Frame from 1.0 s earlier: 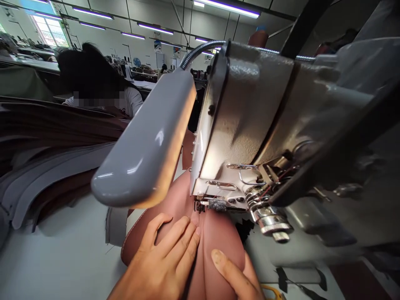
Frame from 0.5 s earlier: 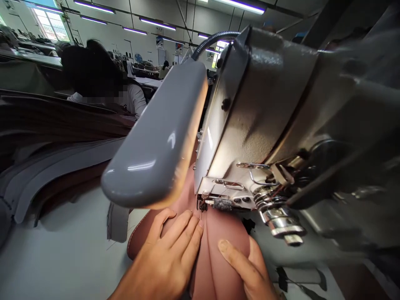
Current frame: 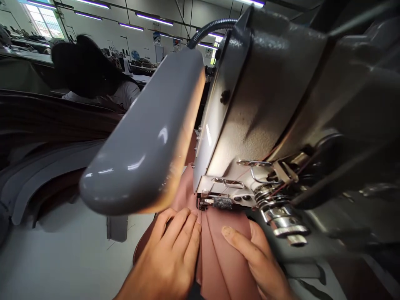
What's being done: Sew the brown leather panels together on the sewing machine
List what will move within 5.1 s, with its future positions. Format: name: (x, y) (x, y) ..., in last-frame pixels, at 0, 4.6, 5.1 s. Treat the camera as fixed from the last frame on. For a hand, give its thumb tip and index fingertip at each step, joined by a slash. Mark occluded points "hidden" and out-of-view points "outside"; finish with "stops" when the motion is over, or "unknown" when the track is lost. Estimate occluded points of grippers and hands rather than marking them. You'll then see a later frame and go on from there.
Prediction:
brown leather panel assembly: (205, 238) (199, 207) (185, 216)
left hand: (194, 245)/(202, 225) (189, 220)/(196, 204) (182, 217)/(199, 208)

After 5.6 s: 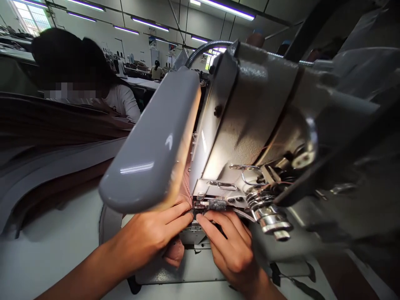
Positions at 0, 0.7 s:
small dark fabric strip: (199, 214) (209, 218)
right hand: (215, 229)/(199, 218) (225, 240)/(215, 226)

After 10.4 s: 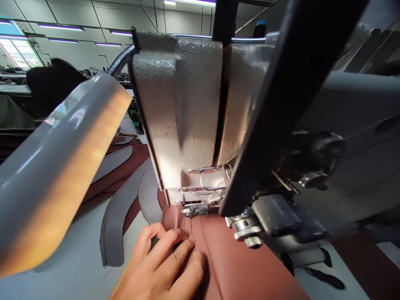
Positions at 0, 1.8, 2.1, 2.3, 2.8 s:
brown leather panel assembly: (219, 254) (214, 255) (215, 257) (214, 256) (211, 248)
left hand: (202, 287)/(203, 260) (221, 283)/(207, 252) (221, 283)/(206, 246) (209, 279)/(201, 257) outside/(199, 257)

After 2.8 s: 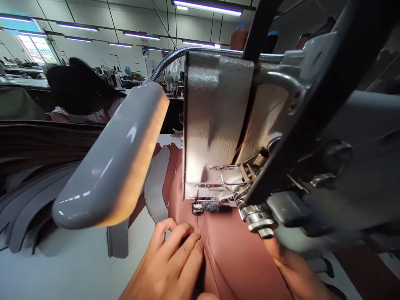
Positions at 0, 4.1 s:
brown leather panel assembly: (219, 242) (206, 225)
left hand: (223, 296)/(207, 249) (197, 252)/(207, 239)
right hand: (250, 241)/(221, 233) (224, 233)/(220, 221)

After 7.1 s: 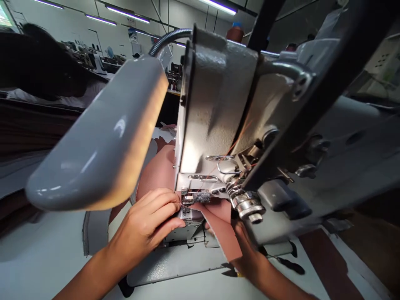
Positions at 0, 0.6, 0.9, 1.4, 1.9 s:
brown leather panel assembly: (172, 185) (191, 211) (191, 210) (176, 201) (173, 193)
small dark fabric strip: hidden (180, 216) (179, 215) (191, 214) (191, 215)
left hand: (182, 219)/(180, 214) (175, 225)/(179, 207) (177, 225)/(181, 206) (180, 228)/(178, 212) (182, 229)/(180, 212)

